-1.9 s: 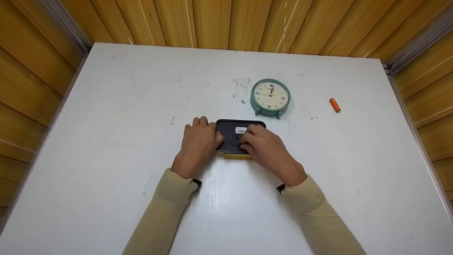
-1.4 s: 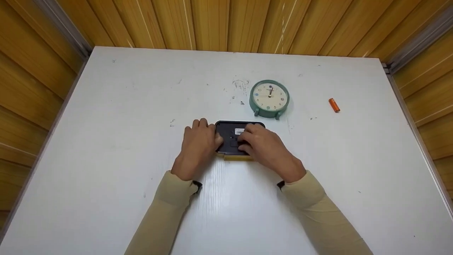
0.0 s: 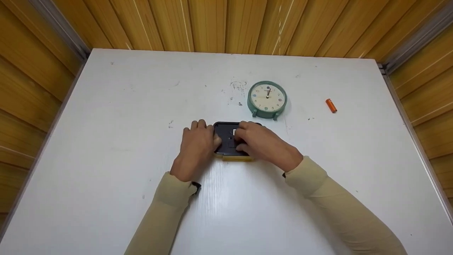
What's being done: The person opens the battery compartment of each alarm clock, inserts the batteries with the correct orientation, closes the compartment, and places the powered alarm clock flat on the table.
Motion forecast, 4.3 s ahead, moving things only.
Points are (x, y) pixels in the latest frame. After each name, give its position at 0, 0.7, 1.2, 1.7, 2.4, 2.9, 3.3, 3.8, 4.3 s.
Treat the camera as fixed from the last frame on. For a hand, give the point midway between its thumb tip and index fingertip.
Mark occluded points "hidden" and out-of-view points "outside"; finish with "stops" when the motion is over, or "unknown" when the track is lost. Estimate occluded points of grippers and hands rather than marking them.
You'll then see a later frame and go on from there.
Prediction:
right hand: (240, 149) (240, 148) (241, 148) (242, 148) (245, 146) (263, 132) (266, 136) (267, 137) (271, 136)

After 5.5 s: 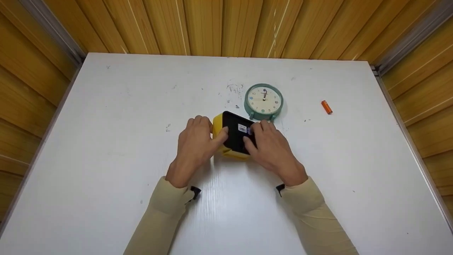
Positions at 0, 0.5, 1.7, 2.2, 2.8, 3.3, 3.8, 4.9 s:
yellow rectangular alarm clock: (236, 135) (235, 136) (249, 138) (257, 139) (260, 140) (265, 139) (273, 138) (271, 140)
left hand: (221, 133) (223, 131) (243, 134) (255, 138) (258, 142) (264, 139) (263, 147) (246, 148)
right hand: (253, 138) (249, 139) (263, 135) (275, 136) (276, 138) (283, 137) (300, 135) (302, 140)

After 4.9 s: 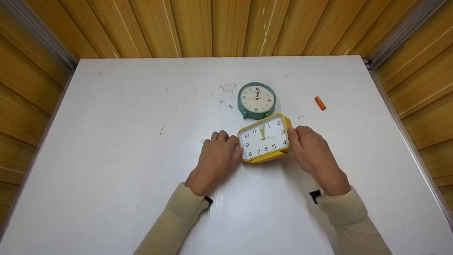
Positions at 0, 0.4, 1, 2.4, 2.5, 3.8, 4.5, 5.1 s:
yellow rectangular alarm clock: (264, 139) (255, 141) (251, 142) (246, 146) (246, 146) (206, 140) (187, 130) (174, 121)
left hand: (240, 148) (230, 145) (226, 148) (224, 148) (225, 147) (185, 142) (165, 131) (152, 120)
right hand: (295, 138) (287, 140) (282, 143) (279, 147) (279, 147) (236, 139) (215, 129) (201, 121)

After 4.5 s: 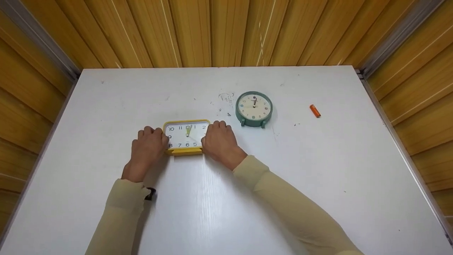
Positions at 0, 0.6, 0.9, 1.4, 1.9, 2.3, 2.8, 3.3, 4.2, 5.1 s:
yellow rectangular alarm clock: (187, 137) (174, 128) (170, 123) (165, 117) stops
left hand: (165, 138) (153, 127) (149, 122) (144, 116) (143, 114) (143, 114) (161, 105) (212, 108) (241, 118) (243, 123)
right hand: (214, 136) (201, 128) (196, 123) (192, 118) (190, 116) (189, 116) (210, 110) (245, 109) (269, 117) (268, 125)

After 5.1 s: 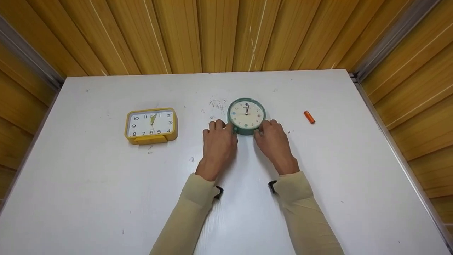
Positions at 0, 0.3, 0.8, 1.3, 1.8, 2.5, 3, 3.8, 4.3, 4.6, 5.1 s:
green round alarm clock: (246, 115) (245, 117) (235, 125) (234, 136) (233, 145) (231, 148) (231, 147) (226, 159) stops
left hand: (235, 132) (234, 133) (228, 141) (229, 155) (227, 165) (228, 167) (223, 169) (209, 161) (207, 163) (210, 167) (214, 166)
right hand: (262, 134) (260, 136) (254, 142) (255, 155) (254, 165) (255, 167) (254, 166) (253, 161) (252, 158) stops

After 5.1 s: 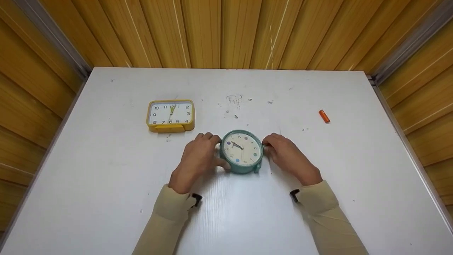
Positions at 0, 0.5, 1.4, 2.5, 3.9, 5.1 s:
left hand: (229, 157) (234, 151) (231, 145) (227, 147) stops

